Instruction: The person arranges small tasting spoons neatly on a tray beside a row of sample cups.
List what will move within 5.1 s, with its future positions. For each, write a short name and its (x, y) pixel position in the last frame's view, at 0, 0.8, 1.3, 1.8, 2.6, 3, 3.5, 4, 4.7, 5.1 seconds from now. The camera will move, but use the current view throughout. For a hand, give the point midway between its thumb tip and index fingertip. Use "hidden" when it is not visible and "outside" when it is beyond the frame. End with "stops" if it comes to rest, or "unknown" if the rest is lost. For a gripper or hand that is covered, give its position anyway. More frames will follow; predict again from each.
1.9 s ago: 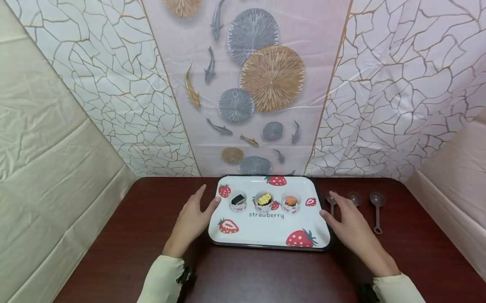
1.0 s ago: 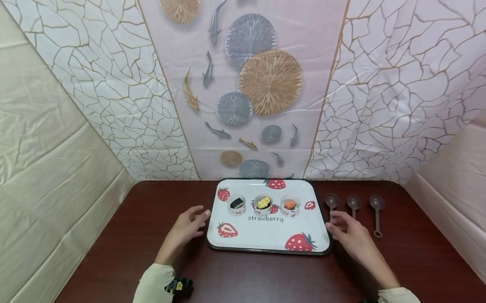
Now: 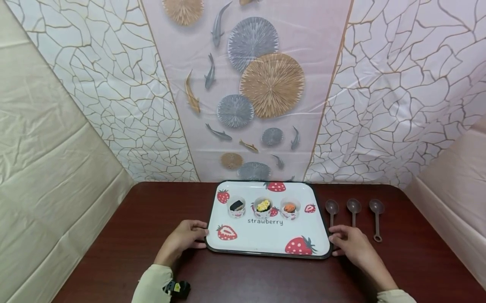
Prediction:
brown plastic spoon: (332, 217) (332, 217) (332, 217) (332, 217) (329, 216) (328, 215) (331, 212) (330, 208) (319, 202) (314, 202)
right hand: (334, 232) (342, 227) (338, 230) (336, 233) (338, 233) (336, 231) (335, 225) (333, 222) (323, 221) (316, 220)

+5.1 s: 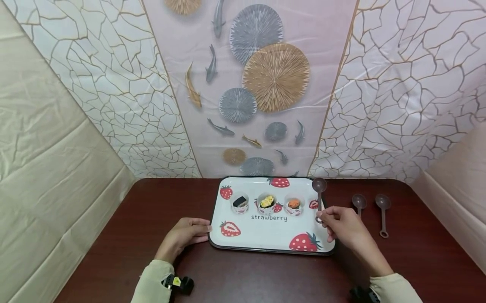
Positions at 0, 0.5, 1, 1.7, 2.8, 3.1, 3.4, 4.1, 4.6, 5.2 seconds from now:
brown plastic spoon: (320, 199) (310, 196) (303, 193) (284, 192) (262, 190) (257, 192) (256, 194) (254, 201) stops
right hand: (322, 216) (314, 212) (306, 213) (291, 214) (269, 212) (264, 214) (262, 214) (258, 216) stops

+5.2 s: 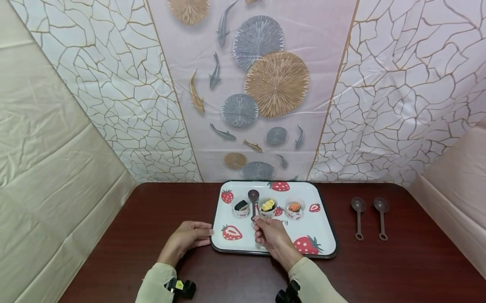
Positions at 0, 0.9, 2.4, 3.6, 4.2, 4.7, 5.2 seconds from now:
right hand: (259, 218) (258, 222) (284, 219) (353, 219) (369, 222) (365, 228) (360, 232)

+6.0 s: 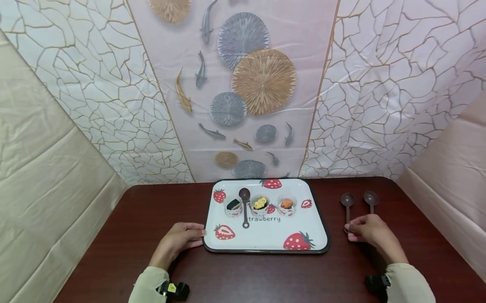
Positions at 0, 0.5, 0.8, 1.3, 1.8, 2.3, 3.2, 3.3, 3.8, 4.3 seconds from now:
brown plastic spoon: (348, 212) (346, 209) (341, 205) (332, 196) (320, 195) (309, 193) (287, 194) (286, 194) (277, 197) (276, 200)
right hand: (351, 224) (350, 224) (346, 219) (335, 214) (323, 214) (312, 211) (294, 210) (291, 211) (283, 213) (283, 215)

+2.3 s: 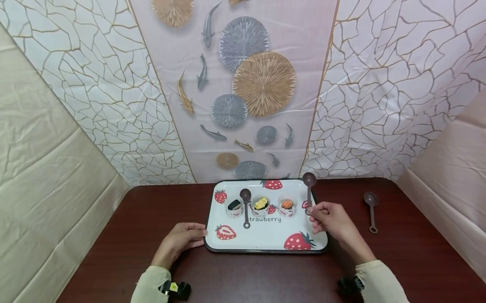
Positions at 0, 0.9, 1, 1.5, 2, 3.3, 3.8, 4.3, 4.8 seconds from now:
brown plastic spoon: (309, 193) (288, 194) (286, 194) (278, 198) (276, 200) (277, 203) (276, 205) stops
right hand: (312, 211) (294, 210) (292, 211) (284, 213) (284, 215) (286, 219) (283, 219) (282, 222) (283, 225)

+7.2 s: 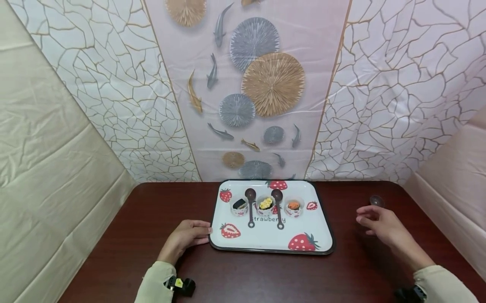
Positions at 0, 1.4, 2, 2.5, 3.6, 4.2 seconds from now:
brown plastic spoon: (377, 204) (377, 213) (378, 213) (369, 209) (354, 202) (346, 200)
right hand: (361, 213) (380, 231) (378, 228) (375, 224) (357, 219) (347, 217)

